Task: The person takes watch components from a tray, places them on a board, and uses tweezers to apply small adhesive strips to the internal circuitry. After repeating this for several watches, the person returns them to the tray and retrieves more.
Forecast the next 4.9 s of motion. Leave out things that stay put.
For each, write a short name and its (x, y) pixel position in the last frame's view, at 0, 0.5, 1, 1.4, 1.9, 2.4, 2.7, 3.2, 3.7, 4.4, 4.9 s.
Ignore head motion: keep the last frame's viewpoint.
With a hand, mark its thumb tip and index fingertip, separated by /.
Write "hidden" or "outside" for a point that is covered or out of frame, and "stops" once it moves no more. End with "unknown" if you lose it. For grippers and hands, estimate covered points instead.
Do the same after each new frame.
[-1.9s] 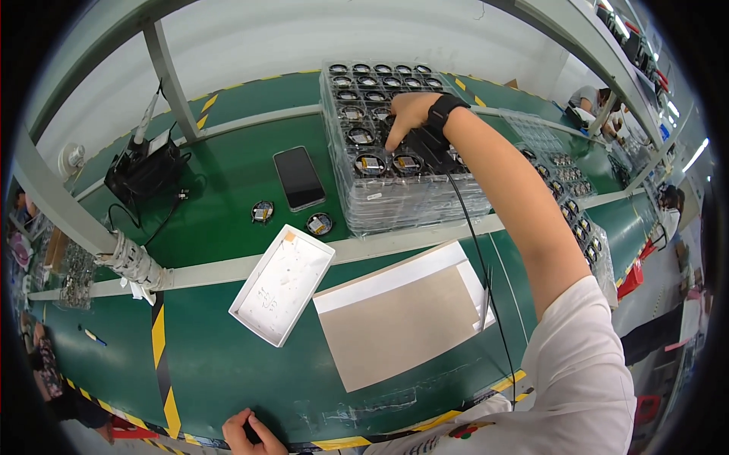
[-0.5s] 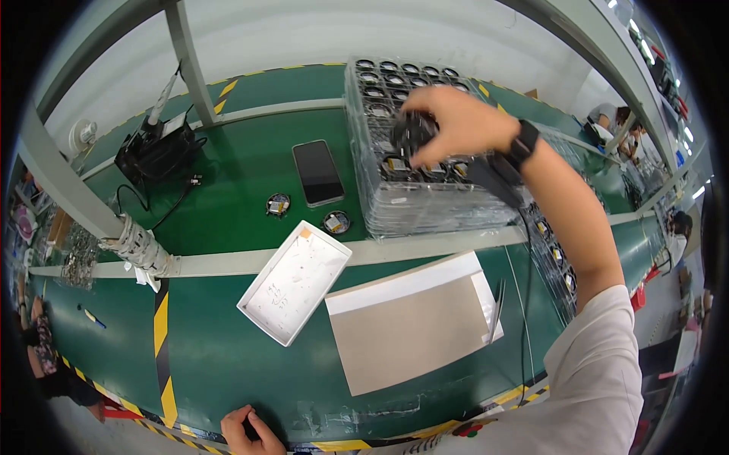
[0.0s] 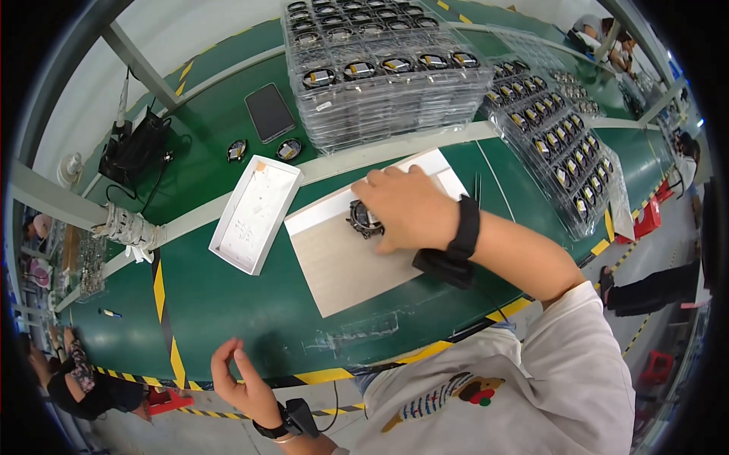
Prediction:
metal tweezers: (477, 191) (474, 225) (527, 163) (517, 185) (497, 197) (494, 197) (498, 187) (508, 207) (506, 207) (515, 211) (522, 221)
round open watch case: (364, 216) (367, 216) (396, 218) (447, 246) (445, 254) (446, 257) (439, 258) (442, 258) (443, 254) (450, 253) (450, 254)
left hand: (234, 350)/(233, 343) (370, 228)/(346, 200) (387, 222)/(381, 198) (445, 249)/(449, 233) (451, 256)/(445, 235) (452, 255)/(447, 236) (444, 247)/(443, 240) (449, 253)/(449, 249) (451, 248)/(448, 241) (455, 253)/(458, 235) (454, 253)/(458, 238)
right hand: (385, 232)/(377, 198) (482, 208)/(469, 207) (501, 187)/(500, 172) (487, 218)/(486, 202) (479, 224)/(477, 210) (475, 226)/(473, 216) (476, 211)/(474, 196) (491, 225)/(490, 217) (486, 228)/(485, 221) (496, 232)/(495, 223) (495, 242)/(496, 232)

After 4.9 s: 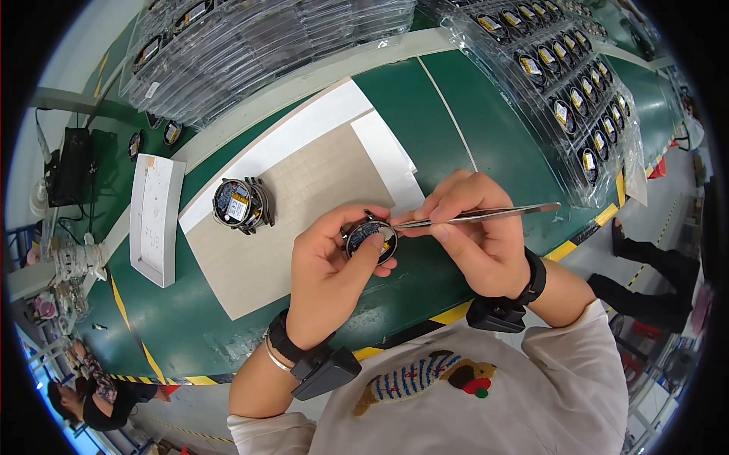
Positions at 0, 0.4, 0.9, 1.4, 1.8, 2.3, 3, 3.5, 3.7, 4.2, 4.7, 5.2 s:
metal tweezers: (476, 216) (461, 200) (456, 181) (470, 179) (476, 184) (476, 198) (478, 217) (482, 230) (479, 250) (487, 225) (455, 163) (464, 159)
round open watch case: (370, 241) (357, 259) (361, 245) (359, 245) (359, 245) hidden hidden hidden hidden hidden hidden hidden
round open watch case: (236, 201) (236, 201) (236, 201) (236, 201) (253, 222) (346, 261) (369, 257) (369, 258) (365, 263) (340, 245) (354, 244) (351, 250)
small grey adhesive strip: hidden hidden hidden (397, 207) (398, 215) (397, 243) (386, 249) (387, 250) hidden hidden hidden hidden
left hand: (377, 238)/(385, 213) (370, 255)/(365, 240) (363, 252)/(364, 219) (242, 217)/(205, 187) (277, 228)/(252, 193) (351, 244)/(365, 230) (377, 253)/(388, 226) (382, 252)/(388, 227) (382, 255)/(387, 236) (351, 245)/(350, 205) (351, 248)/(353, 220) (370, 255)/(357, 209)
right hand: (437, 229)/(437, 216) (433, 218)/(427, 205) (427, 199)/(428, 187) (444, 192)/(445, 182) (451, 195)/(454, 181) (463, 213)/(461, 197) (447, 234)/(445, 218) (448, 241)/(446, 226) (450, 255)/(451, 250) (456, 234)/(457, 221) (427, 178)/(428, 164) (442, 166)/(442, 162)

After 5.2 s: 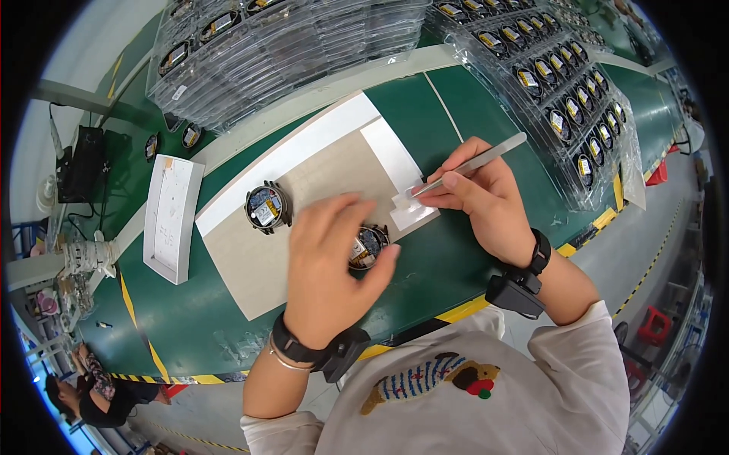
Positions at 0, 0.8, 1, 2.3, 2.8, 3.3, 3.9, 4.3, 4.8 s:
metal tweezers: (468, 166) (475, 178) (473, 179) (462, 251) (462, 253) (461, 245) (461, 237) (466, 243) (465, 284)
round open watch case: (267, 207) (292, 224) (318, 229) (349, 250) (348, 252) (350, 251) (351, 254) (350, 255) (335, 253)
small grey adhesive strip: (402, 201) (406, 210) (403, 212) (364, 242) (364, 246) (365, 245) (367, 248) (367, 248) hidden
left hand: (382, 254)/(371, 211) (281, 211)/(289, 191) (300, 216)/(314, 191) (359, 245)/(364, 217) (359, 252)/(367, 224) (359, 253)/(369, 223) (360, 255)/(369, 225) (359, 254)/(369, 224) (356, 250)/(360, 230)
right hand: (448, 173)/(448, 169) (455, 188)/(455, 177) (454, 190)/(452, 179) (418, 247)/(415, 244) (420, 253)/(414, 252) (421, 250)/(415, 245) (420, 247)/(416, 238) (424, 248)/(420, 242) (425, 279)/(425, 275)

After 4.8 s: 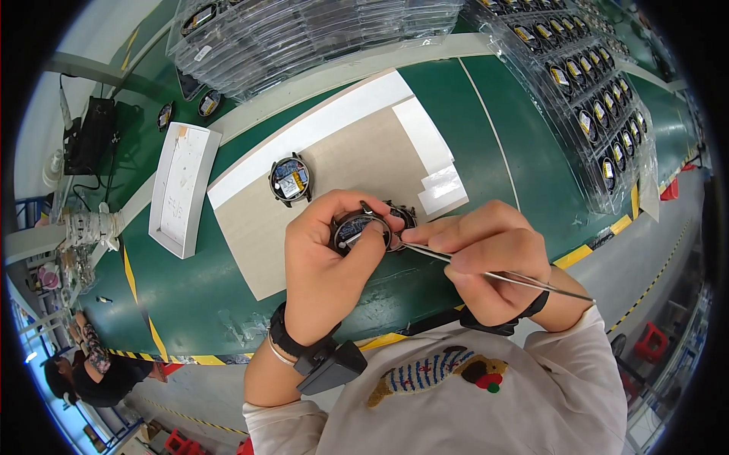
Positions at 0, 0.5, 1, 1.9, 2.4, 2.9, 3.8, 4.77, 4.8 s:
metal tweezers: (498, 273) (511, 233) (480, 154) (502, 155) (502, 156) (477, 191) (488, 202) (484, 140) (484, 140)
round open watch case: (360, 233) (360, 233) (320, 248) (323, 252) (323, 252) hidden hidden hidden hidden
round open watch case: (290, 179) (290, 179) (290, 179) (284, 183) (322, 218) (341, 234) (363, 233) (311, 251) (310, 249)
small grey adhesive strip: hidden hidden hidden (429, 185) (419, 192) (374, 236) (384, 225) hidden hidden
left hand: (380, 231)/(386, 210) (376, 237)/(373, 200) (333, 249)/(325, 216) (297, 201)/(270, 158) (334, 203)/(336, 185) (358, 218)/(367, 202) (371, 224)/(382, 196) (305, 243)/(308, 217) (304, 240)/(305, 214)
right hand: (456, 265)/(459, 261) (468, 227)/(467, 213) (455, 169)/(455, 157) (475, 164)/(477, 155) (471, 172)/(474, 155) (446, 212)/(452, 190) (442, 220)/(445, 203) (457, 152)/(459, 141) (458, 152)/(460, 142)

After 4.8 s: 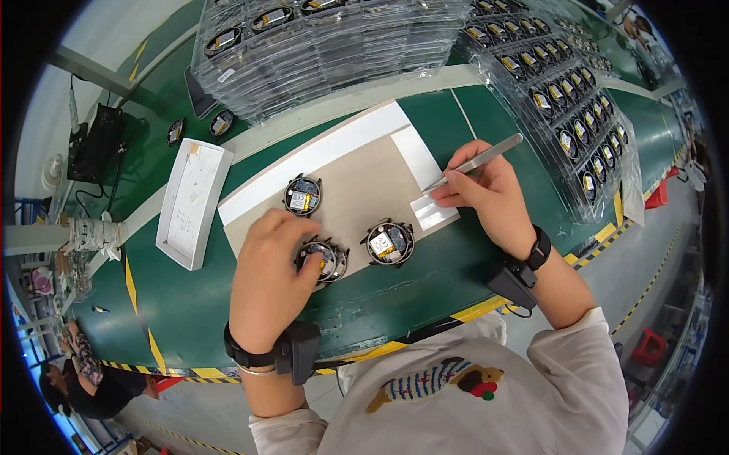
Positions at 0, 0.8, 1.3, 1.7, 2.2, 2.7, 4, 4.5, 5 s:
metal tweezers: (473, 164) (487, 163) (484, 194) (483, 208) (490, 219) (471, 254) (477, 158) (488, 168) (507, 163)
round open watch case: (302, 197) (313, 210) (346, 245) (381, 248) (379, 251) (377, 254) (303, 208) (313, 214) (313, 214)
small grey adhesive strip: hidden (420, 192) (407, 229) (397, 236) (401, 240) hidden hidden hidden hidden
left hand: (312, 254)/(313, 231) (320, 211)/(310, 192) (360, 232)/(369, 217) (384, 239)/(398, 216) unknown
right hand: (450, 175)/(452, 166) (464, 168)/(465, 163) (464, 204)/(464, 189) (455, 221)/(458, 207) (458, 229)/(462, 218) (456, 254)/(458, 242) (456, 164)/(457, 156) (452, 184)/(454, 176) (470, 177)/(472, 166)

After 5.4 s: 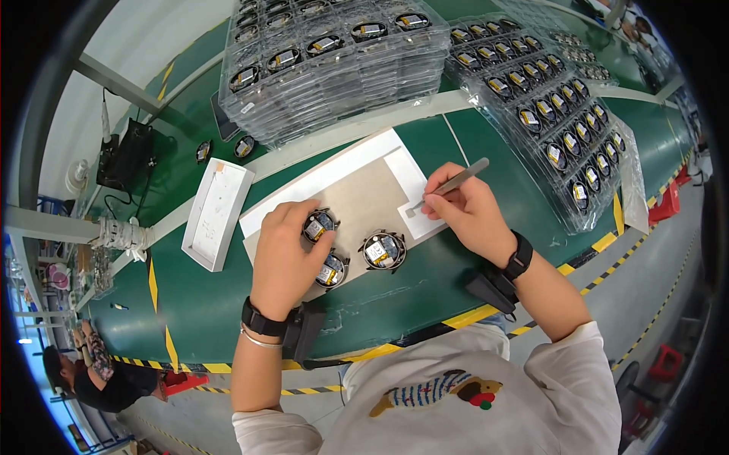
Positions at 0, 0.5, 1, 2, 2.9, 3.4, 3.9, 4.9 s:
metal tweezers: (451, 184) (449, 193) (447, 201) stops
left hand: (331, 238)/(323, 207) (347, 258)/(336, 223) (337, 282)/(316, 247) (237, 337)/(227, 323) (235, 342)/(227, 332) (215, 343)/(211, 337) stops
right hand: (431, 201)/(431, 195) (458, 222)/(453, 219) (489, 182)/(485, 164) (413, 260)/(381, 264) (338, 237)/(307, 239) (212, 44)/(250, 24) (267, 37)/(304, 12) (370, 5)/outside

